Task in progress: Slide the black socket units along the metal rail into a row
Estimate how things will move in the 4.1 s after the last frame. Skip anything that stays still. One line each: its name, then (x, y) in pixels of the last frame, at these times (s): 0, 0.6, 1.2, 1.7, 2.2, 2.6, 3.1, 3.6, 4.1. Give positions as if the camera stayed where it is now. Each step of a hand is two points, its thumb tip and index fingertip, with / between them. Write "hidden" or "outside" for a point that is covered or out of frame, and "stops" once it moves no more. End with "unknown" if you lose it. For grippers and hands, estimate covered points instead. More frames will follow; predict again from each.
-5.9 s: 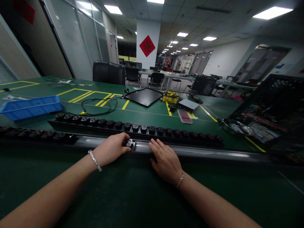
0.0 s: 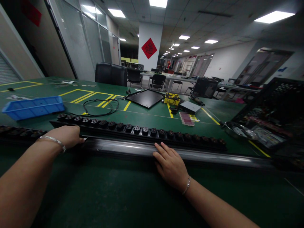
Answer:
black socket unit: hidden hidden (117, 145) (120, 146) (127, 147) (130, 147) (148, 148) (154, 148) (163, 150)

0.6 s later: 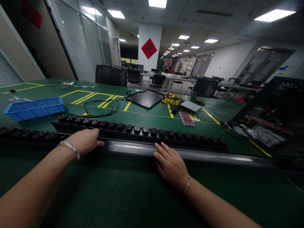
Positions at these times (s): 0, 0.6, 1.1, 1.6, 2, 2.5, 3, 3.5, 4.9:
black socket unit: hidden (118, 145) (121, 146) (127, 147) (131, 147) (149, 148) (154, 148) (163, 150) hidden
left hand: (102, 140)/(96, 140) (117, 150)/(116, 142) (114, 158)/(116, 139) (122, 165)/(123, 142) (126, 166)/(127, 142) (139, 164)/(146, 145) (142, 161)/(150, 143) stops

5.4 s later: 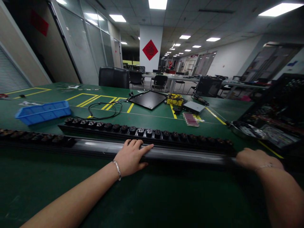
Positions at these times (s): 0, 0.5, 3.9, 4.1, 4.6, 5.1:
black socket unit: (69, 142) (69, 142) hidden hidden (120, 145) (153, 151)
right hand: (240, 158)/(240, 159) (245, 158)/(242, 160) (161, 163)/(158, 159) (161, 163)/(157, 159) (161, 163)/(157, 159) (163, 166)/(150, 157)

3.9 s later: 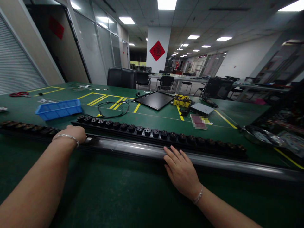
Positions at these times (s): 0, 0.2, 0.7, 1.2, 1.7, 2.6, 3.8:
black socket unit: hidden hidden (128, 143) (161, 151) (164, 152) (166, 151) (175, 154)
right hand: (167, 164)/(164, 160) (167, 164)/(164, 160) (167, 164)/(163, 160) (169, 167)/(156, 157) (169, 166)/(158, 156) (170, 167)/(160, 156) (171, 164)/(170, 158)

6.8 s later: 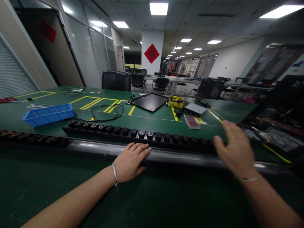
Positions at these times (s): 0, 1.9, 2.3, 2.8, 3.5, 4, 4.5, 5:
black socket unit: (63, 142) hidden (128, 151) (134, 152) (162, 154) (164, 154) (163, 154) (169, 155)
right hand: (217, 135)/(223, 124) (162, 166)/(163, 164) (162, 166)/(162, 161) (163, 166)/(161, 158) (162, 167)/(153, 155) (162, 166)/(156, 157) (163, 166)/(156, 156) (167, 166)/(163, 158)

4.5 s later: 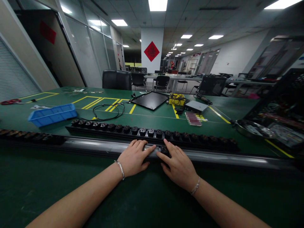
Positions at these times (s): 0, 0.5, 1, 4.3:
black socket unit: (164, 150) (170, 151) (187, 153) hidden
right hand: (164, 162)/(157, 153) (168, 162)/(164, 155) (185, 165)/(179, 155) (262, 130)/(272, 132)

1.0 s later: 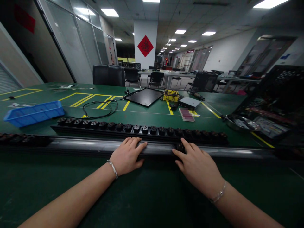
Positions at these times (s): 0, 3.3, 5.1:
black socket unit: (43, 141) (43, 141) (55, 140)
left hand: (142, 159)/(147, 144) (143, 159)/(147, 143) (63, 138)/(55, 139)
right hand: (179, 160)/(173, 150) (250, 123)/(258, 124) (146, 159)/(142, 153)

